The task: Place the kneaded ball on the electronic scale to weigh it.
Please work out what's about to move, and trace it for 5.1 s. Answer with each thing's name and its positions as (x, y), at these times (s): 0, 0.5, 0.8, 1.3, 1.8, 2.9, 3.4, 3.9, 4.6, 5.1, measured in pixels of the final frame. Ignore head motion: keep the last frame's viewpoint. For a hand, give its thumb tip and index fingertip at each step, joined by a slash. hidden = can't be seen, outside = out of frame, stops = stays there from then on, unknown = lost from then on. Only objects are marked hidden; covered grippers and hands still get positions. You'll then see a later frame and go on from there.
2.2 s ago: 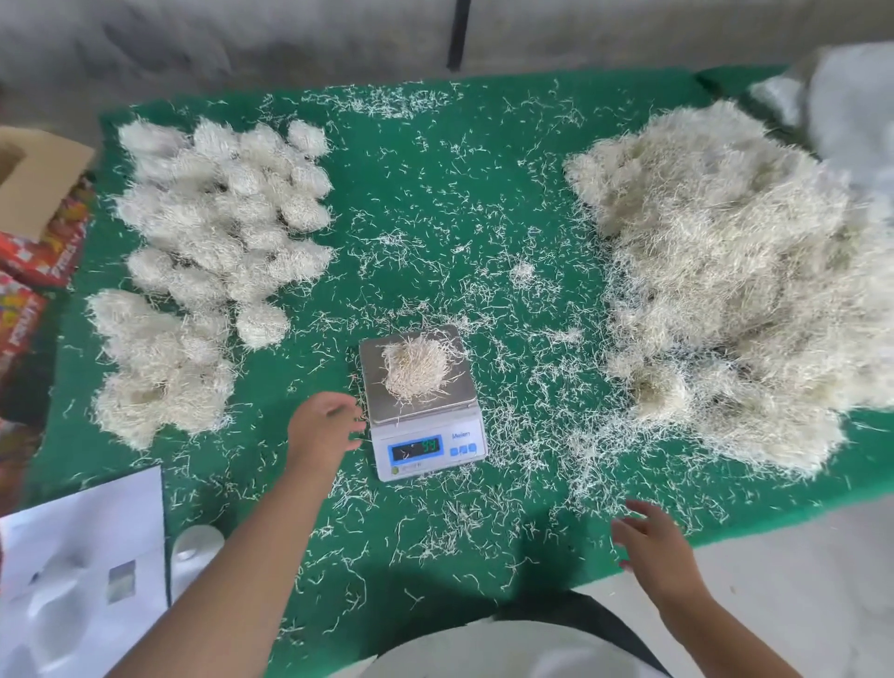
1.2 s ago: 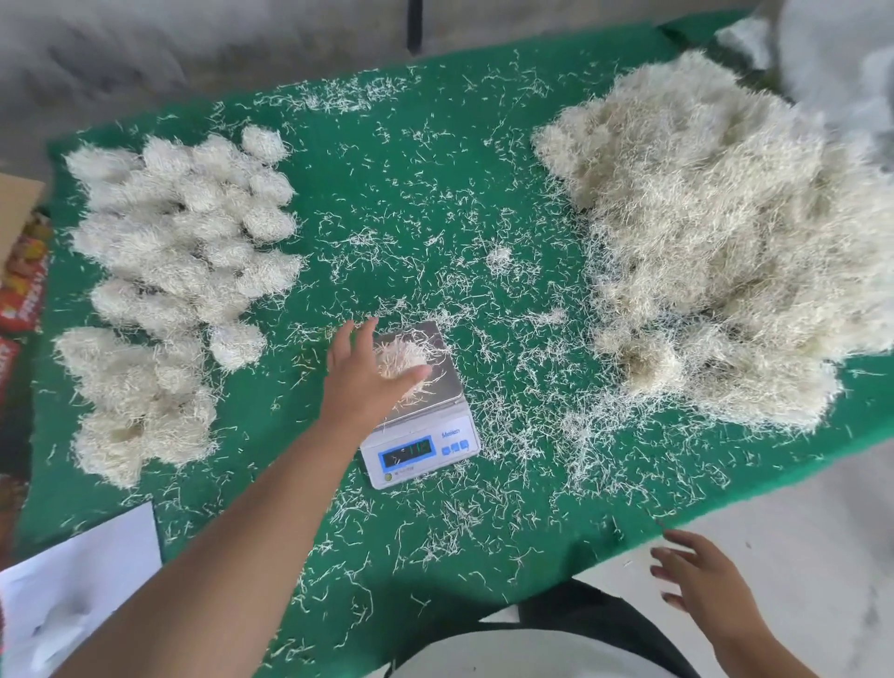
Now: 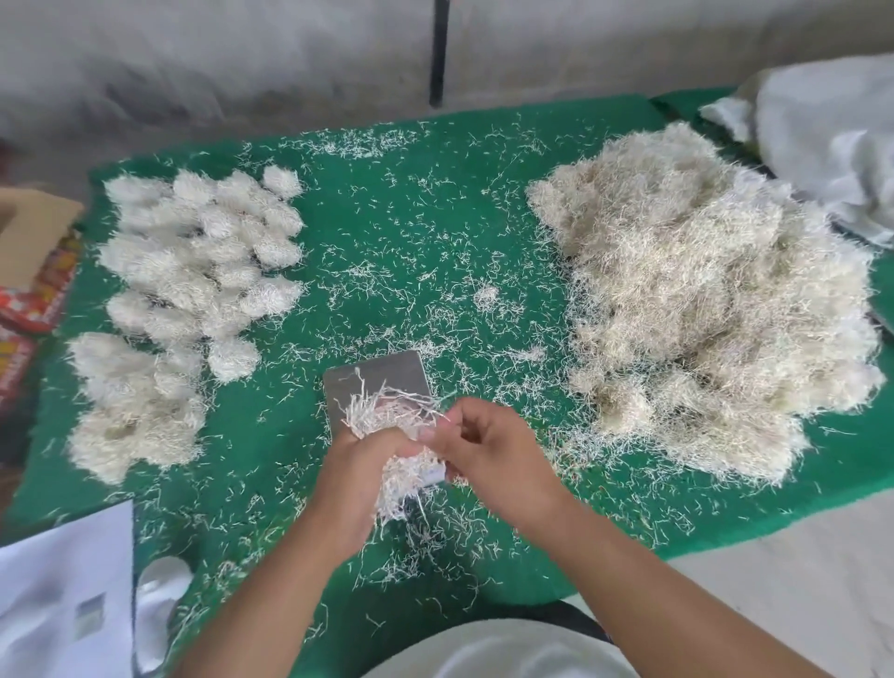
ball of white shredded fibers: (393, 447) (374, 466) (388, 457) (454, 471) (394, 476) (373, 480) (425, 453) (494, 406) (451, 412) (479, 398)
left hand: (423, 451)/(386, 428) (411, 460)/(385, 468) (421, 462)/(401, 463) (483, 484)/(451, 435) (424, 492)/(405, 470) (399, 489)/(365, 431) (438, 430)/(437, 397) (509, 371)/(507, 331) (414, 360)/(445, 347) (482, 373)/(509, 383)
right hand: (425, 429)/(436, 444) (575, 398)/(575, 409) (610, 393)/(609, 402) (529, 404)/(559, 437) (613, 406)/(617, 401) (581, 388)/(595, 375) (393, 446)/(390, 402) (473, 363)/(447, 385) (510, 364)/(459, 394) (469, 350)/(452, 389)

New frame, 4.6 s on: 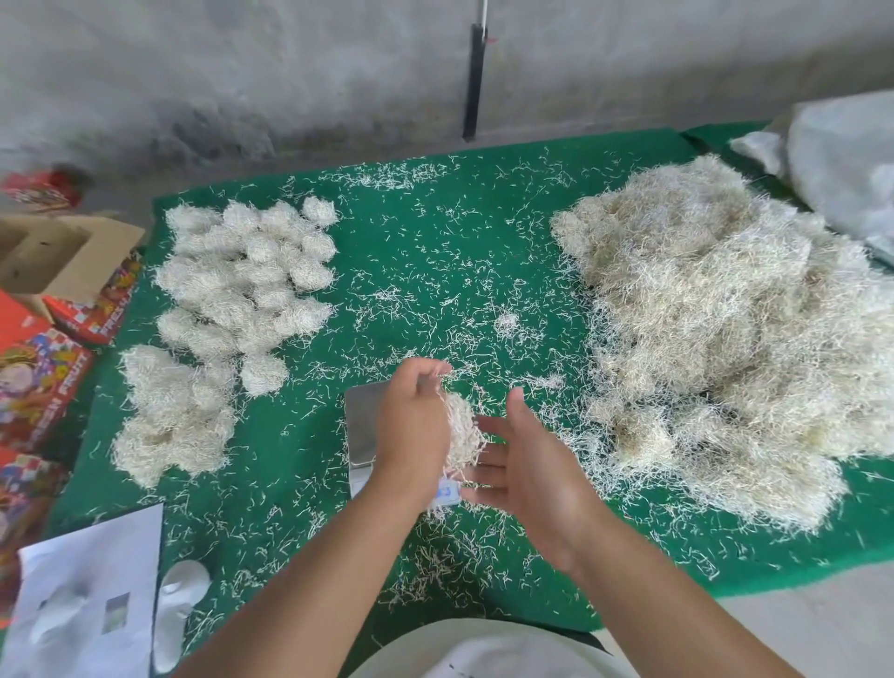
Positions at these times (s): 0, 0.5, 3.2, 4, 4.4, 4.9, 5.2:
ball of white shredded fibers: (458, 433) (484, 420) (403, 563) (273, 509) (379, 411) stops
left hand: (425, 382)/(453, 370) (487, 396)/(511, 407) (384, 508)/(404, 512) unknown
right hand: (515, 389)/(467, 416) (472, 373)/(456, 410) unknown

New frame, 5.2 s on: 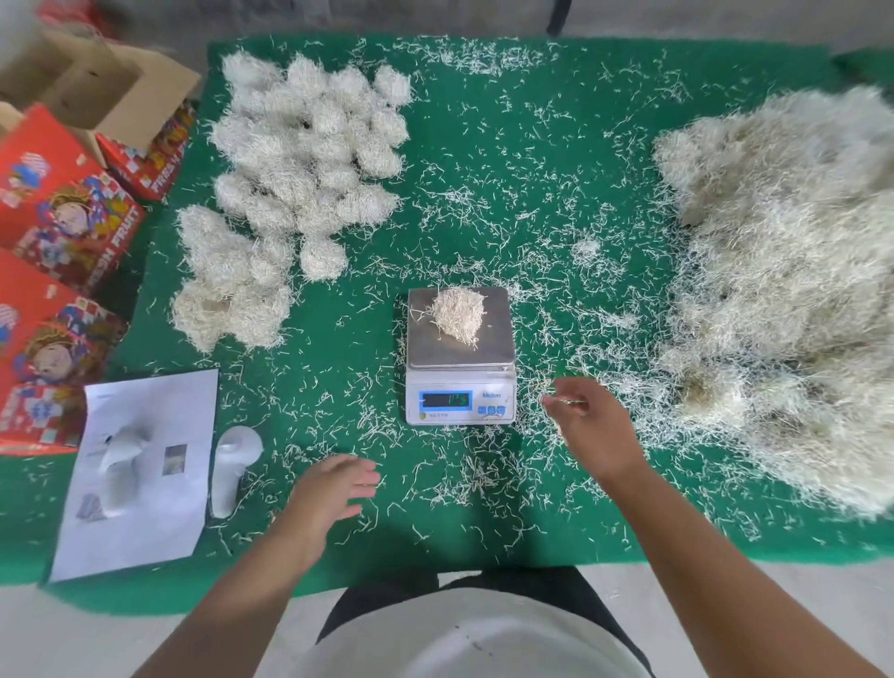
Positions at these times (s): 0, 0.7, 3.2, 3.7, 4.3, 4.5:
ball of white shredded fibers: (458, 315) (458, 315) outside (666, 141) (549, 134) (584, 172)
left hand: (367, 464)/(373, 467) (389, 461)/(390, 463) outside (629, 39)/outside (654, 35)/(603, 31) (567, 62)/outside
right hand: (547, 397)/(553, 385) (579, 398)/(577, 386) outside (722, 15)/(567, 110) (554, 129)/(502, 154) (558, 111)/(499, 112)

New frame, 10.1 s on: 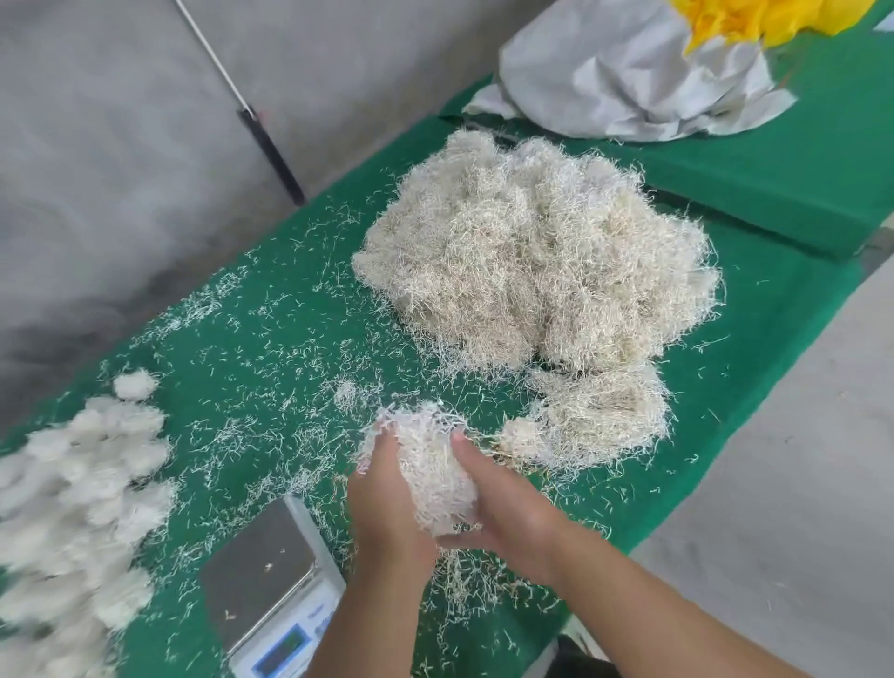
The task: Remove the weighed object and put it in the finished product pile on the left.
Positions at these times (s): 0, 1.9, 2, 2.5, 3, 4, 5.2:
ball of white shredded fibers: (427, 468) (323, 547) (302, 541) (294, 461) (223, 430) (285, 311) (338, 438)
left hand: (392, 426)/(405, 447) (297, 540)/(305, 516) (278, 533)/(299, 507) (228, 441)/(200, 436) (85, 398)/(62, 387) (107, 373)/(282, 329) (185, 443)/(224, 354)
right hand: (450, 435)/(426, 460) (577, 326)/(588, 338) (584, 337)/(610, 340) (384, 392)/(352, 396) (472, 396)/(482, 436) (201, 211)/(273, 330) (270, 366)/(192, 428)

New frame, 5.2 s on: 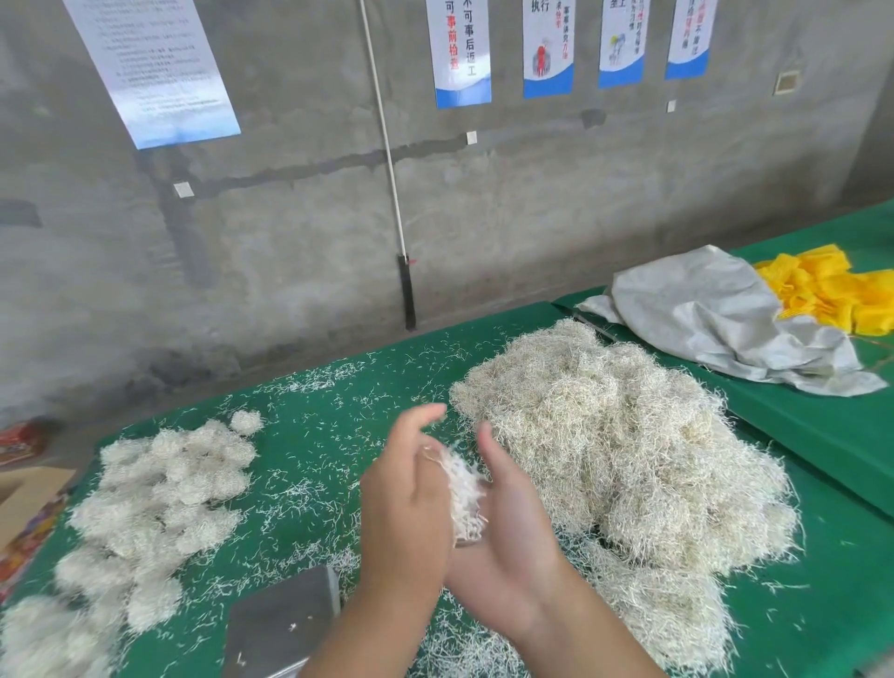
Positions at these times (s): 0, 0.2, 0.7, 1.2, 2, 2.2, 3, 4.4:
ball of white shredded fibers: (461, 496) (491, 518) (452, 574) (382, 662) (266, 625) (274, 623) stops
left hand: (424, 445)/(454, 408) (461, 483)/(481, 485) (443, 580)/(447, 534) (350, 665)/(339, 627) outside outside outside outside
right hand: (470, 424)/(406, 444) (484, 435)/(413, 472) (468, 472)/(448, 497) (340, 643)/(389, 610) (258, 607)/(247, 584) (330, 632)/(350, 607) outside/(475, 655) outside/(501, 652)

